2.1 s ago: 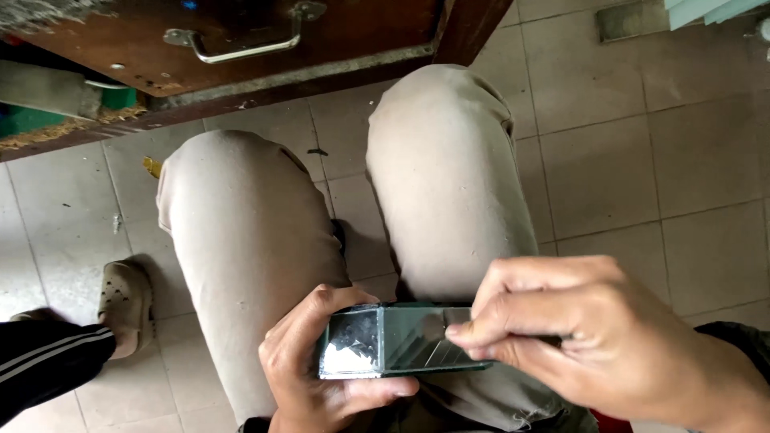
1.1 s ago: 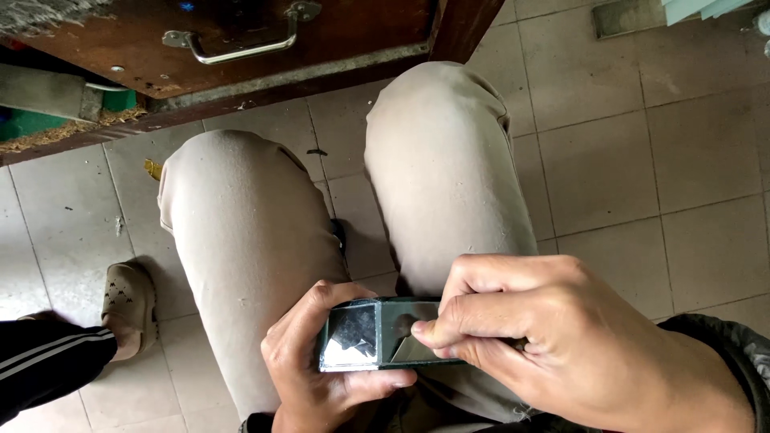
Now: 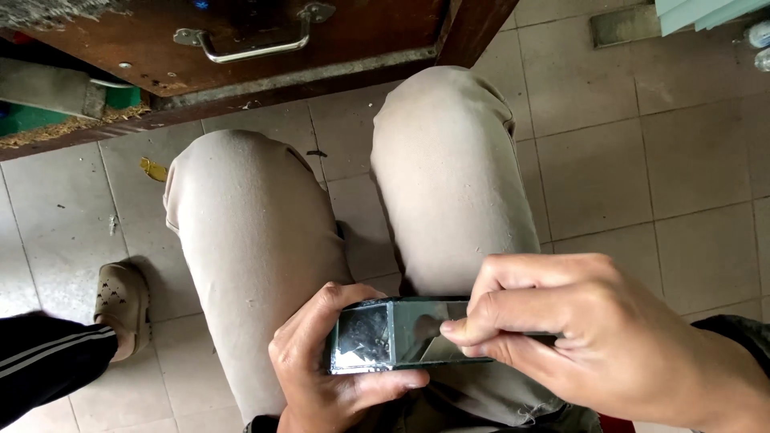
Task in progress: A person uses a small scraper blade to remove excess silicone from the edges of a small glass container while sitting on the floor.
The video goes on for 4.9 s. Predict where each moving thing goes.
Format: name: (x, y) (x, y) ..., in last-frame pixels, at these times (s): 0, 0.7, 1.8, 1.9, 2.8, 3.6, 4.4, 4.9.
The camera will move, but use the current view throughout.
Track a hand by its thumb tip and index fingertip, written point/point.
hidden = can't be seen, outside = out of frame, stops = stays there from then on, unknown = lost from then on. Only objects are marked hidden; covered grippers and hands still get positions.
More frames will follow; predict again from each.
small scraper blade: (438, 349) (433, 340) (413, 354) (411, 353) (408, 353) (412, 357) (401, 354) (412, 359)
right hand: (473, 352)/(453, 346) (465, 340)/(447, 331) (450, 350)/(429, 344) (449, 350)/(423, 343) (438, 353)/(421, 349) (451, 353)/(434, 350) (436, 347)/(424, 349) (445, 350)/(432, 348)

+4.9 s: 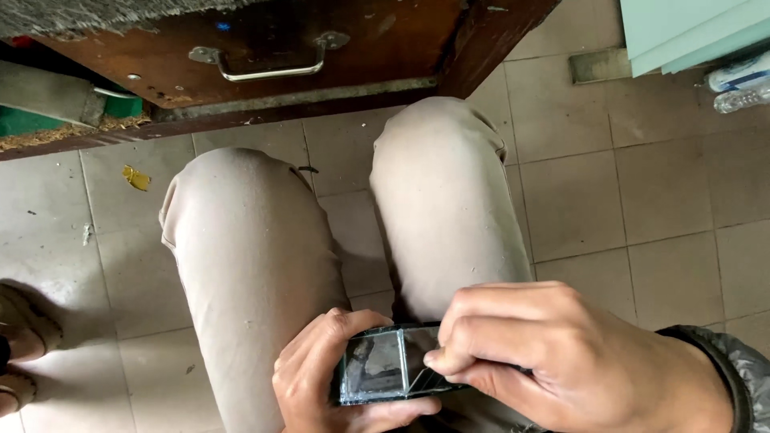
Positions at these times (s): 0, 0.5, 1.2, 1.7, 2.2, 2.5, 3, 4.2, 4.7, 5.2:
small faceted glass container: (417, 360) (416, 359) (420, 359) (418, 363) (417, 364) (416, 364) (417, 360) (426, 354) (436, 353) (431, 342)
small scraper blade: (425, 380) (430, 378) (436, 378) (439, 365) (431, 381) (427, 382) (427, 375) (493, 343) (503, 363) (449, 353)
left hand: (447, 400)/(382, 328) (450, 402)/(386, 327) (451, 401)/(387, 326) (451, 404)/(387, 326) (449, 399)/(386, 327) (451, 398)/(385, 330) (449, 397)/(383, 323) (444, 392)/(431, 343) (418, 393)/(426, 402) (327, 384)/(276, 360)
right hand: (455, 370)/(445, 369) (458, 369)/(450, 367) (473, 373)/(464, 371) (470, 362)/(466, 359) (458, 374)/(454, 369) (453, 379)/(453, 374) (458, 376)/(449, 367) (508, 334)/(505, 334) (522, 353)/(517, 349) (468, 346)/(464, 347)

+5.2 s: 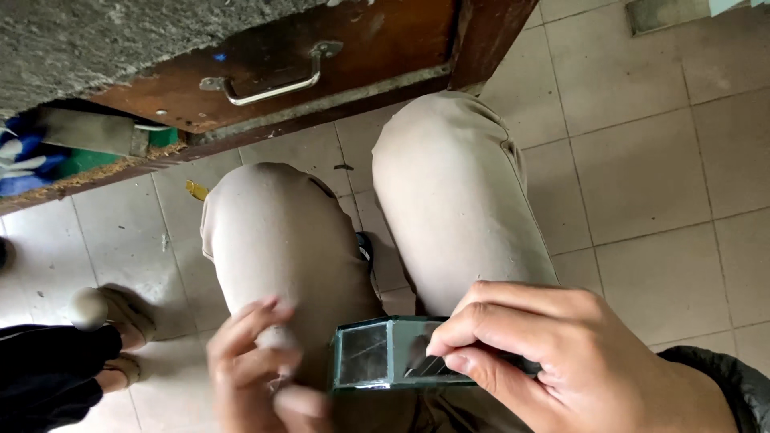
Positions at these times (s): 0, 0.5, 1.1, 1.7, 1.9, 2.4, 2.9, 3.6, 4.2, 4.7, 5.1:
small scraper blade: (433, 364) (410, 367) (413, 373) (406, 378) (405, 363) (411, 378) (418, 381) (413, 378) (420, 381) (404, 384) (408, 382)
left hand: (330, 384)/(288, 359) (433, 386)/(382, 313) (432, 396)/(383, 319) (430, 387)/(380, 317) (429, 393)/(374, 316) (432, 398)/(380, 323) (430, 402)/(381, 322) stops
right hand: (454, 358)/(447, 359) (431, 364)/(438, 361) (433, 373)/(440, 370) (424, 378)/(444, 387) (428, 366)/(430, 371) (437, 373)/(438, 375) (438, 378)/(442, 375) (433, 381)/(439, 379) (439, 386)/(444, 380) (423, 383)/(428, 381) (429, 386)/(432, 386)

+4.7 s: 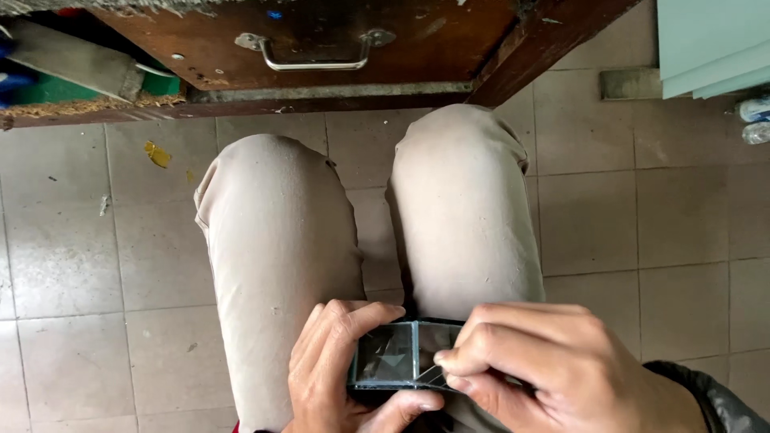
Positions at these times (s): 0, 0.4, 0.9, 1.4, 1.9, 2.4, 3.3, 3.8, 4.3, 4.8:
small scraper blade: (432, 376) (438, 375) (440, 360) (436, 379) (420, 380) (416, 376) (428, 389) (473, 352) (480, 362) (446, 374)
left hand: (454, 399)/(395, 315) (453, 399)/(396, 314) (453, 403)/(397, 318) (453, 403)/(399, 318) (452, 403)/(397, 321) (453, 402)/(399, 317) (451, 398)/(401, 318) (456, 409)/(424, 335) (386, 387)/(388, 401) (455, 410)/(402, 321)
right hand: (450, 377)/(460, 375) (457, 380)/(468, 380) (457, 366)/(466, 366) (455, 375)/(462, 374) (435, 376)/(444, 377) (432, 370)/(439, 371) (442, 389)/(458, 393) (487, 344)/(485, 347) (490, 352)/(492, 360) (463, 373)/(475, 373)

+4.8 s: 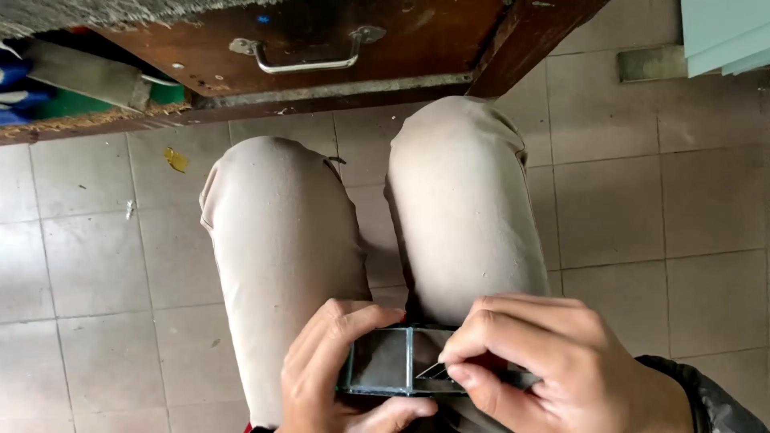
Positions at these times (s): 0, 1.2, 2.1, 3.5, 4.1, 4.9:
small faceted glass container: (417, 361) (414, 375) (396, 380) (434, 356) (426, 364) (424, 361)
small scraper blade: (434, 372) (425, 395) (407, 408) (502, 373) (479, 385) (470, 384)
left hand: (447, 407)/(395, 318) (440, 418)/(397, 332) (415, 428)/(391, 339) (478, 402)/(427, 313) (466, 405)/(421, 322) (462, 411)/(419, 318)
right hand: (452, 370)/(463, 371) (436, 393)/(448, 391) (418, 415)/(438, 411) (509, 370)/(520, 373) (492, 388)/(505, 382) (483, 386)/(496, 382)

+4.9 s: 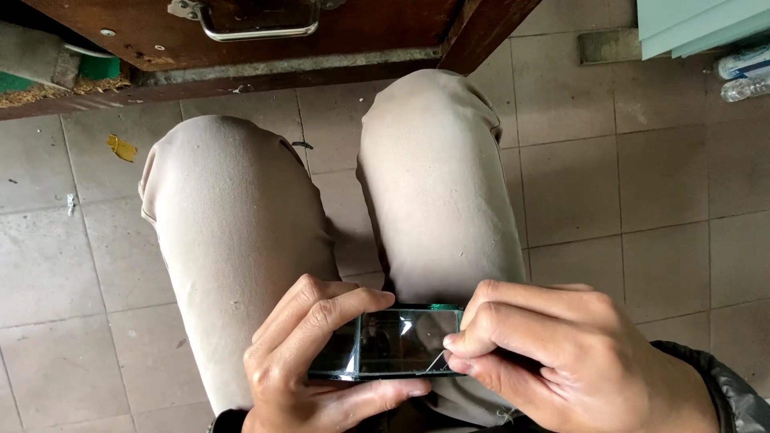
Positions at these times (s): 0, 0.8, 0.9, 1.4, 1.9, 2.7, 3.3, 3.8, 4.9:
small scraper blade: (439, 363) (434, 364) (448, 376) (448, 365) (452, 375) (473, 336) (470, 354) (460, 369) (456, 366)
left hand: (433, 391)/(385, 299) (430, 392)/(384, 298) (433, 388)/(384, 298) (433, 394)/(386, 300) (433, 393)/(383, 298) (204, 316)/(222, 332) (456, 388)/(385, 304) (457, 389)/(398, 303) (455, 386)/(398, 304)
right hand: (453, 364)/(466, 359) (447, 366)/(459, 362) (458, 379)/(470, 375) (463, 367)/(473, 361) (466, 382)/(479, 383) (484, 336)/(491, 336) (483, 346)/(492, 346) (472, 371)/(487, 366) (468, 366)/(482, 364)

